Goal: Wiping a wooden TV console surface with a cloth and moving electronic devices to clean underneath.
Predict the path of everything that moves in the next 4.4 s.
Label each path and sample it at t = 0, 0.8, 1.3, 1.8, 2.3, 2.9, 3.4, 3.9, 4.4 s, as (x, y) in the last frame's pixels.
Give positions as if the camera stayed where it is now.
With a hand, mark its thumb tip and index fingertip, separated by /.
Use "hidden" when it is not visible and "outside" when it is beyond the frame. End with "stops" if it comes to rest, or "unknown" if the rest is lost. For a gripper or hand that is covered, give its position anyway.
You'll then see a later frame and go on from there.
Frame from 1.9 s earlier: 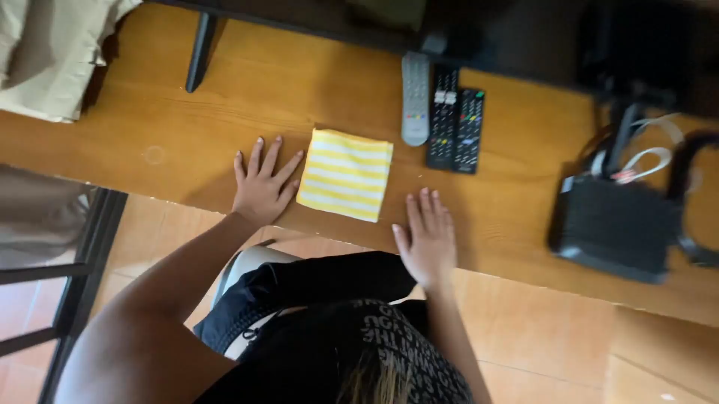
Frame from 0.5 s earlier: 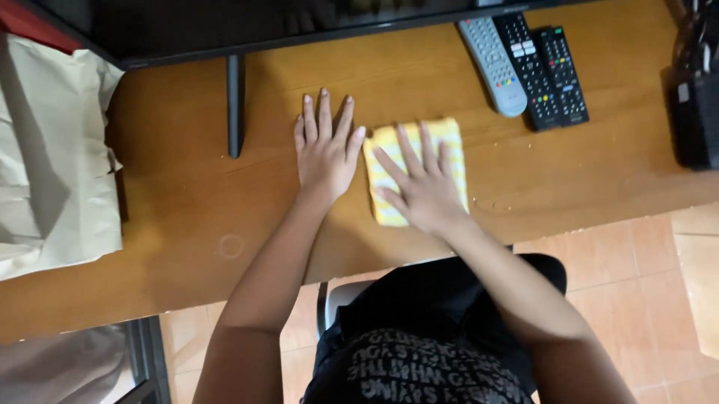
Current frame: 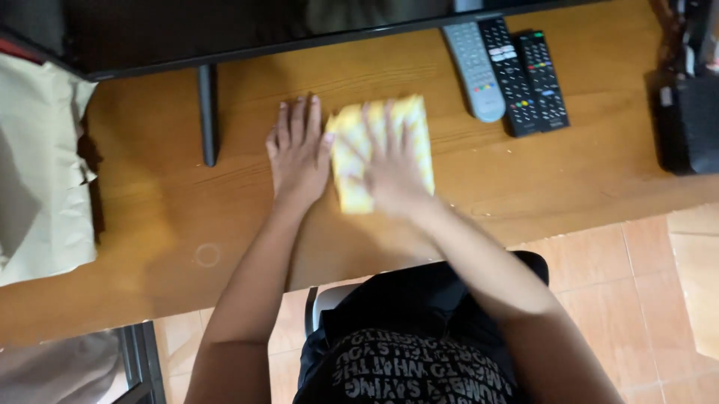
yellow and white striped cloth: (381, 154) (422, 181) (422, 181) (493, 85) (411, 197) (261, 190) (320, 151) (241, 215) (302, 228)
light grey remote control: (474, 70) (512, 81) (571, 139) stops
long black remote with white buttons: (509, 75) (545, 86) (610, 119) stops
short black remote control: (543, 81) (585, 101) (641, 142) (641, 142) (641, 142) hidden hidden hidden hidden
left hand: (329, 132)/(313, 97) (335, 134)/(317, 101) (338, 134)/(319, 102) (334, 135)/(318, 104) (339, 152)/(320, 124) (298, 184)/(270, 149) (361, 154)/(341, 117) (275, 199)/(238, 176) (336, 235)/(327, 199)
right hand: (343, 173)/(338, 133) (500, 120)/(522, 81) (487, 153)/(512, 106) (455, 74)/(484, 42) (374, 213)/(382, 163) (413, 182)/(418, 147) (411, 184)/(418, 149) (399, 193)/(408, 148) (400, 194)/(409, 151)

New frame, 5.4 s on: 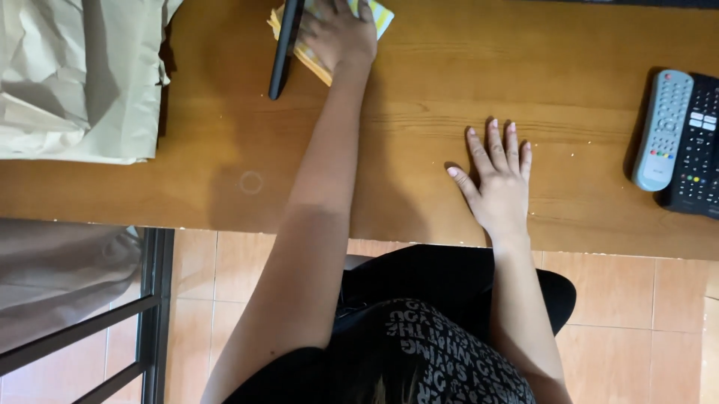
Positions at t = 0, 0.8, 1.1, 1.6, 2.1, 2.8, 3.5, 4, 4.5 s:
yellow and white striped cloth: (331, 25) (350, 119) (239, 129) (269, 10) (216, 29) (311, 171) (320, 17) (357, 98) (308, 157)
left hand: (360, 1)/outside (389, 125)/(382, 85) (267, 107)/(233, 83) outside (237, 6)/outside (344, 169)/(335, 133) outside/(336, 7) (390, 108)/(393, 68) (340, 164)/(323, 136)

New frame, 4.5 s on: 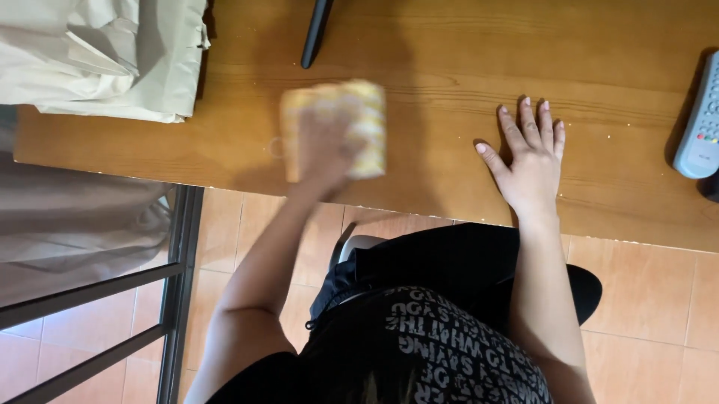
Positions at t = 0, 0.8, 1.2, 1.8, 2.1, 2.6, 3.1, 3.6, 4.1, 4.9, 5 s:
yellow and white striped cloth: (334, 131) (249, 128) (324, 149) (341, 117) (396, 128) (361, 25) (412, 30) (399, 121) (393, 146) (277, 129) (301, 134)
left hand: (365, 140)/(350, 112) (286, 118)/(257, 89) (361, 164)/(339, 131) (377, 115)/(361, 75) (421, 147)/(433, 109) (395, 8)/outside (448, 47)/outside (431, 145)/(441, 103) (428, 164)/(432, 122) (316, 127)/(295, 91) (340, 136)/(320, 98)

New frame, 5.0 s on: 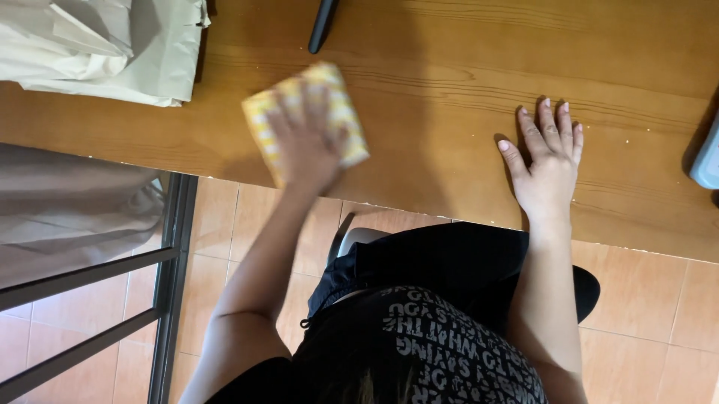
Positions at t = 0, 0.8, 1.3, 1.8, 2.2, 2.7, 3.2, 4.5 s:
yellow and white striped cloth: (306, 126) outside (257, 20) (377, 119) outside (392, 6) (379, 130) (342, 112)
left hand: (346, 129)/(327, 88) outside (297, 13)/outside (417, 135)/(419, 90) outside (429, 11)/outside (413, 154)/(425, 110) (380, 115)/(367, 71)

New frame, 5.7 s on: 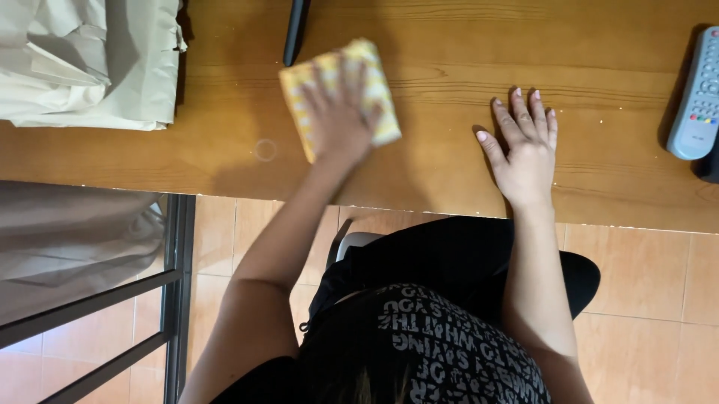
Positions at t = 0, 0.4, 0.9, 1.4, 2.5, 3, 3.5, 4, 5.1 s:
yellow and white striped cloth: (340, 102) (336, 98) (347, 105) (339, 116) (383, 69) (365, 116) (425, 127) (423, 124) (390, 137)
left hand: (379, 101)/(362, 62) (375, 98)/(357, 57) (392, 108)/(378, 66) (382, 124)/(373, 80) (426, 80)/(422, 36) (399, 131)/(403, 91) (462, 151)/(472, 104) (460, 147)/(468, 101) (431, 148)/(428, 104)

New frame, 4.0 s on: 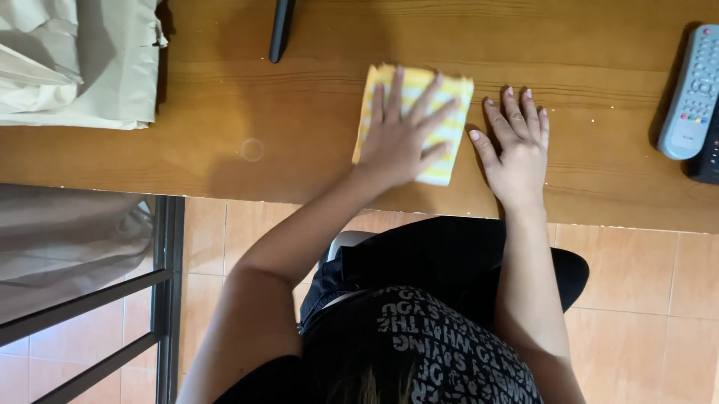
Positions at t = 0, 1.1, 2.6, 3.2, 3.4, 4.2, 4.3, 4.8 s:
yellow and white striped cloth: (413, 123) (380, 137) (331, 101) (347, 101) (401, 148) (362, 135) (333, 105) (349, 142)
left hand: (450, 147)/(459, 100) (421, 147)/(418, 103) (374, 103)/(360, 59) (390, 110)/(381, 66) (436, 169)/(445, 124) (397, 150)/(398, 108) (377, 108)/(364, 66) (387, 155)/(385, 112)

